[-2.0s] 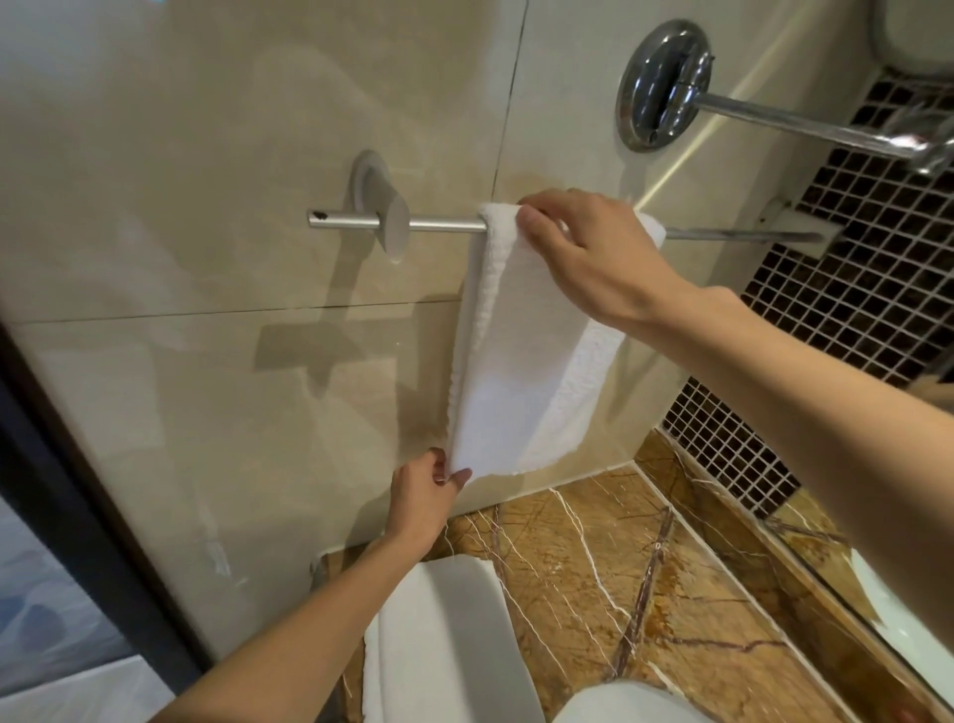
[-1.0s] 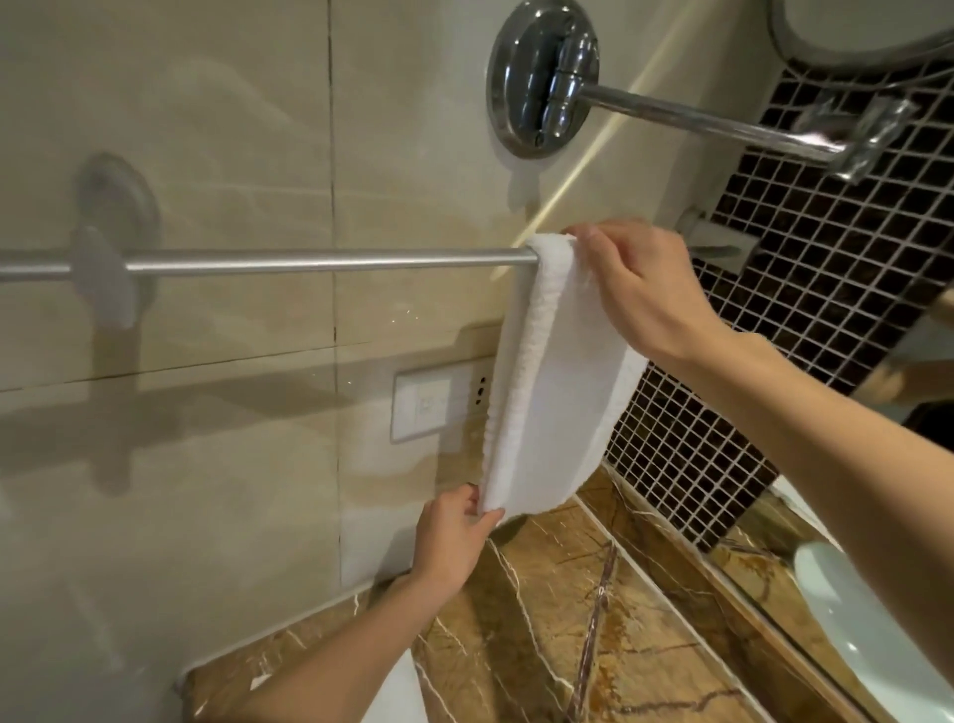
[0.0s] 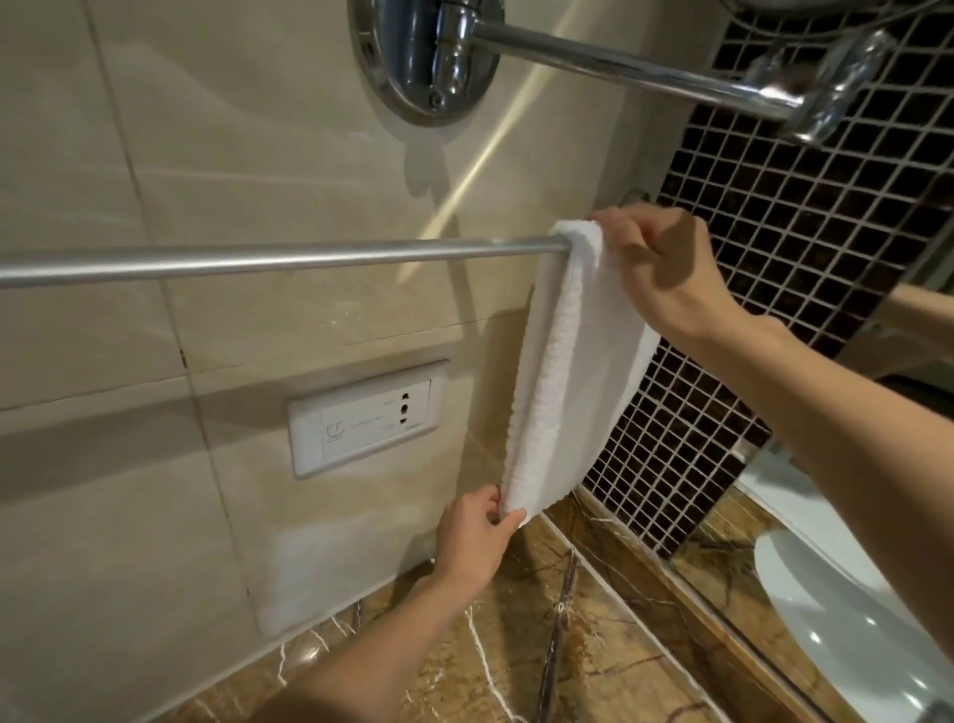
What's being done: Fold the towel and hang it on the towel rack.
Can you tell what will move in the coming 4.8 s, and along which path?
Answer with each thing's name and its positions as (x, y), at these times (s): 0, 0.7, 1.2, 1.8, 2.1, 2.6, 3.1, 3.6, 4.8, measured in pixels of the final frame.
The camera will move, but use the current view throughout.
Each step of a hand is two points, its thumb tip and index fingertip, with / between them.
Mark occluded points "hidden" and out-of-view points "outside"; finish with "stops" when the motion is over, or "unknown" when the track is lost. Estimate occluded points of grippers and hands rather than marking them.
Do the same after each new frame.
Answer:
white hand towel: (578, 373) (564, 401) (601, 413) stops
white hand towel: outside outside outside outside outside outside outside outside (342, 445)
left hand: (523, 509)/(511, 510) (452, 491)/(435, 452) (196, 649)/(212, 588) outside outside outside outside unknown
right hand: (611, 211)/(613, 270) (552, 300)/(560, 230) (521, 606)/(556, 492) outside outside outside outside outside unknown

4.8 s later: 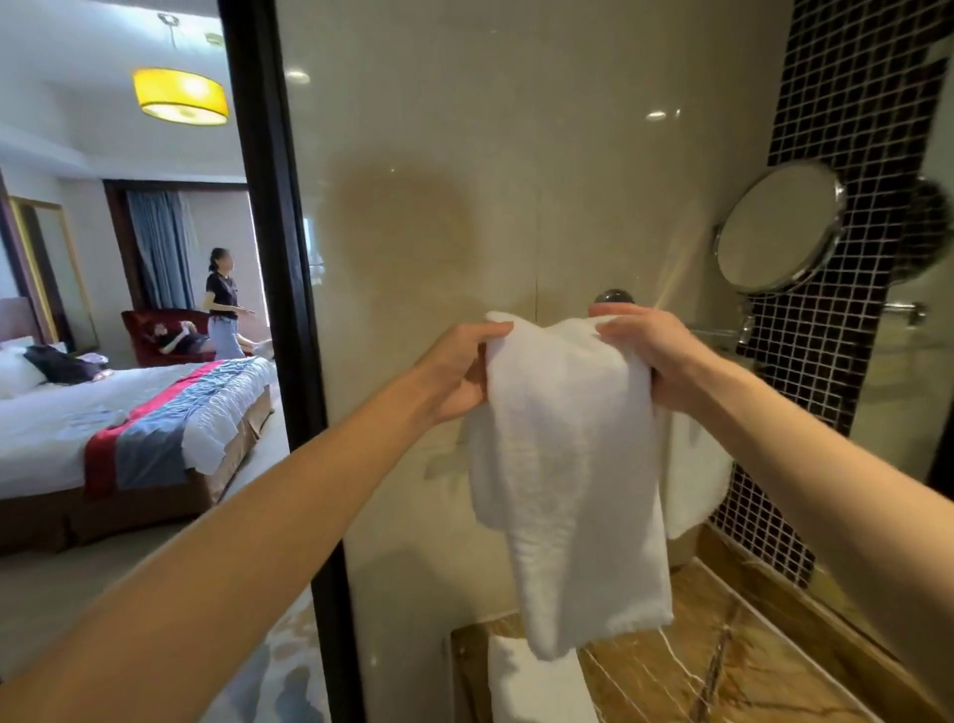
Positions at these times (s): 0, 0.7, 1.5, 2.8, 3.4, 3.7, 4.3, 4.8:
white hand towel: (578, 470) (583, 348) (575, 415) (585, 448) (558, 456) stops
left hand: (511, 332)/(530, 338) (507, 221)/(518, 215) (526, 322)/(531, 322) (553, 377)/(536, 371) (540, 376)/(536, 371) (546, 379)/(538, 381) (548, 375)/(544, 380) (541, 465)/(532, 476)
right hand: (596, 336)/(582, 310) (591, 199)/(588, 165) (584, 318)/(584, 319) (622, 358)/(628, 344) (607, 371)/(592, 369) (598, 375)/(582, 376) (564, 381)/(555, 378) (541, 386)/(546, 382)

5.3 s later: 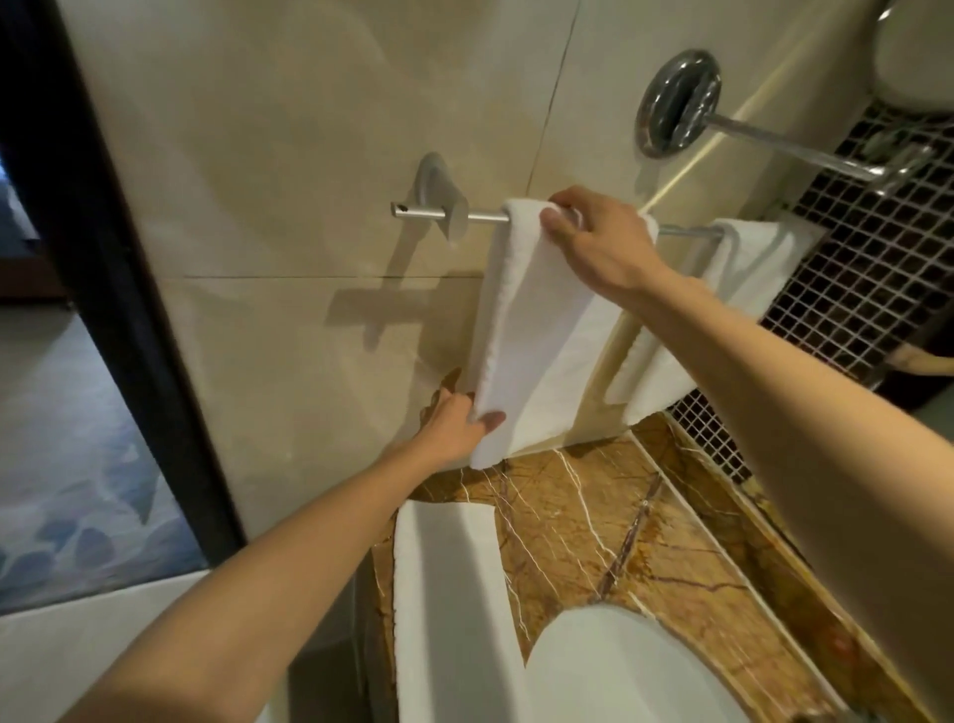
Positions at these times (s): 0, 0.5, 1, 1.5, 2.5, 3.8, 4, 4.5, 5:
white hand towel: (549, 331) (551, 324) (549, 322) (532, 324) (532, 321) (563, 327) (578, 325) (610, 327) (606, 328)
left hand: (503, 413)/(480, 406) (501, 422)/(478, 431) (491, 436)/(475, 452) (482, 436)/(463, 456) (479, 426)/(456, 427) (511, 432)/(495, 434) (528, 434)/(513, 435) (554, 430)/(541, 430) (549, 419)/(532, 406)
right hand: (549, 205)/(546, 201) (550, 199)/(547, 212) (550, 208)/(548, 217) (547, 213)/(547, 182) (557, 217)/(560, 199) (615, 221)/(603, 237) (638, 223)/(622, 238) (670, 224)/(649, 230) (658, 230)/(651, 228)

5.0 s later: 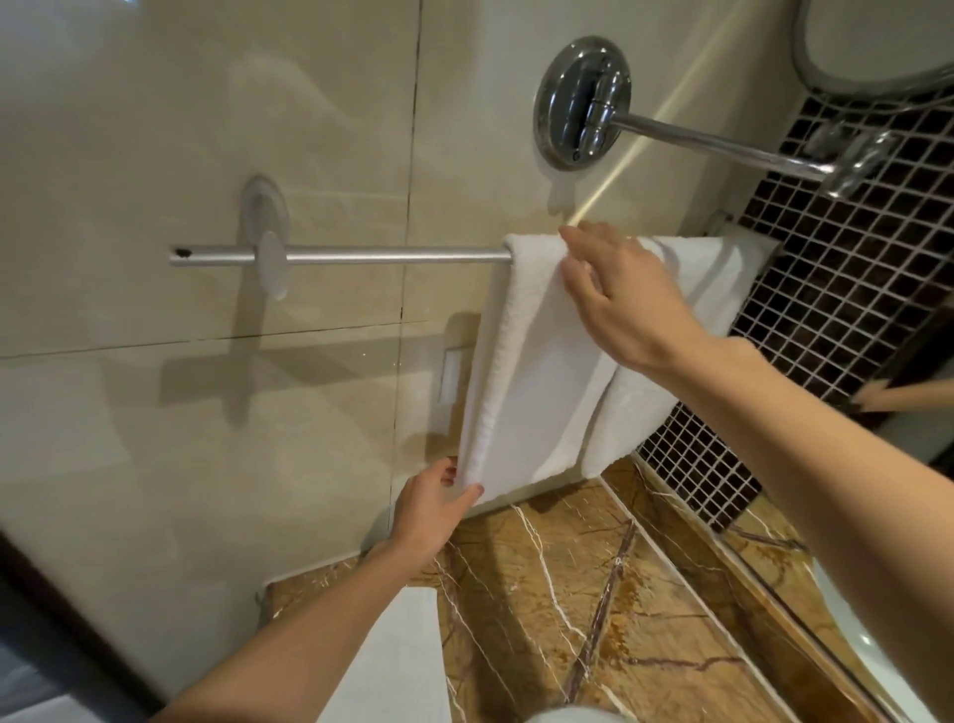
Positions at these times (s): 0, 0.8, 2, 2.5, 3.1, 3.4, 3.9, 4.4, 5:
white hand towel: (540, 370) (538, 398) stops
white hand towel: (395, 663) (395, 663) outside outside (542, 587) (588, 423) (581, 176) (509, 196) (450, 359)
left hand: (483, 484)/(465, 466) (365, 659)/(337, 604) outside outside (336, 535)/(347, 293) unknown
right hand: (570, 255)/(566, 253) (517, 629)/(527, 560) outside outside (854, 467)/(756, 464) unknown

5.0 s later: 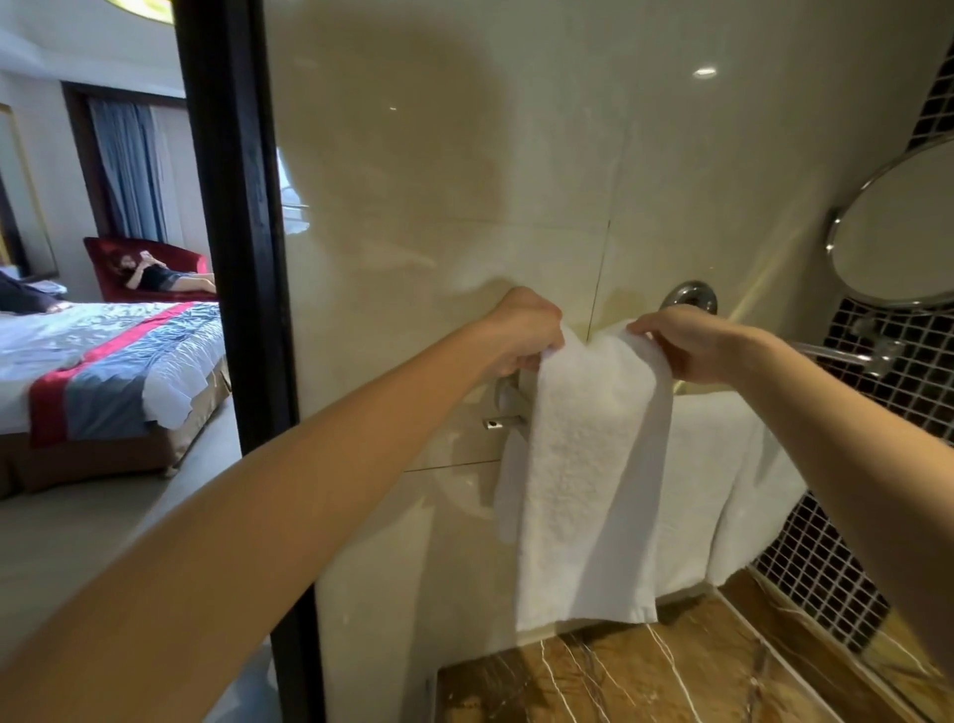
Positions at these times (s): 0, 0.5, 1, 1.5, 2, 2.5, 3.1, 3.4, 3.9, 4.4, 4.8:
white hand towel: (592, 477) (608, 494) (597, 512) (587, 513) (587, 519) (585, 517) (587, 517) (579, 508) (567, 507) (567, 504) (574, 501)
left hand: (548, 355)/(561, 327) (557, 393)/(565, 378) (544, 393)/(559, 381) (541, 397)/(557, 394) (580, 411)/(560, 418) (590, 398)/(578, 398) (548, 557)/(518, 522) (564, 609)/(531, 584) (535, 593)/(524, 593) (507, 583)/(500, 586) (526, 593)/(515, 593)
right hand: (631, 331)/(622, 343) (643, 381)/(649, 378) (636, 394)/(632, 399) (623, 395)/(614, 397) (593, 393)/(607, 421) (587, 393)/(589, 411) (562, 408)/(557, 398) (561, 408)/(557, 406) (560, 410)/(558, 412) (571, 411)/(570, 401) (572, 404)/(567, 393)

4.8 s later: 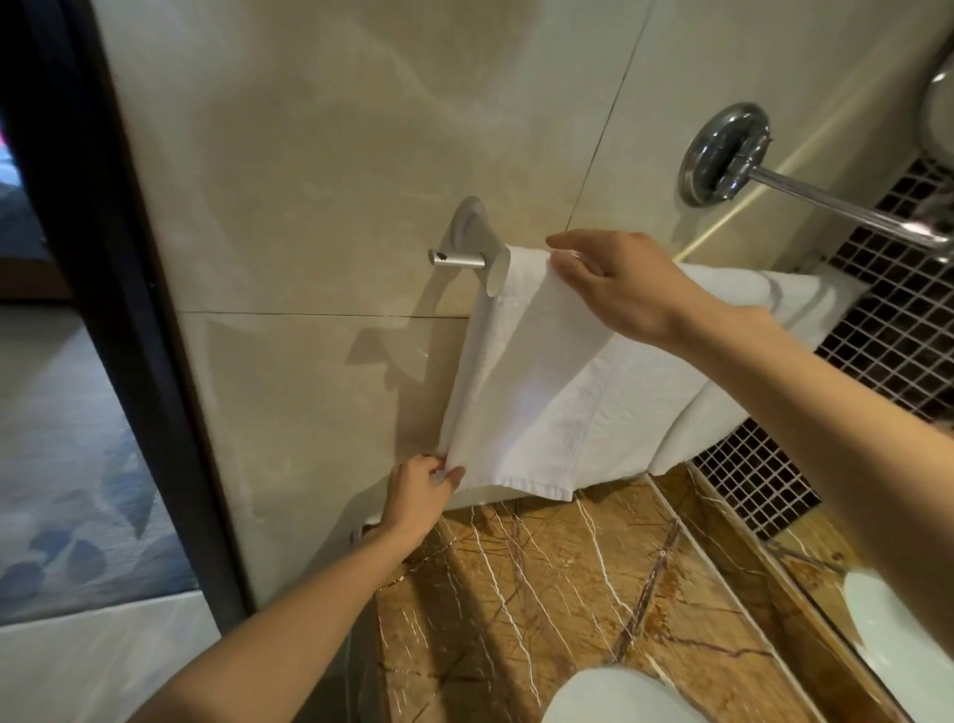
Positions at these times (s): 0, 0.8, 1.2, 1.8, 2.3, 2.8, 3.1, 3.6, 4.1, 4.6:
white hand towel: (653, 391) (653, 391) (653, 391) (653, 391) (653, 391) (657, 383) (655, 385) (661, 351) (658, 398) (656, 393)
white hand towel: (532, 376) (524, 373) (524, 372) (557, 370) (584, 366) (576, 362) (585, 362) (635, 324) stops
left hand: (462, 466)/(450, 465) (452, 468)/(440, 475) (453, 473)/(439, 476) (517, 500)/(502, 521) unknown
right hand: (556, 246)/(549, 236) (564, 262)/(561, 233) (570, 273)/(566, 269) (629, 266)/(614, 255) (652, 278)/(619, 253) (706, 291)/(681, 239) (703, 298)/(687, 280) (751, 305)/(739, 261) (807, 323)/(794, 272) (820, 328)/(804, 270)

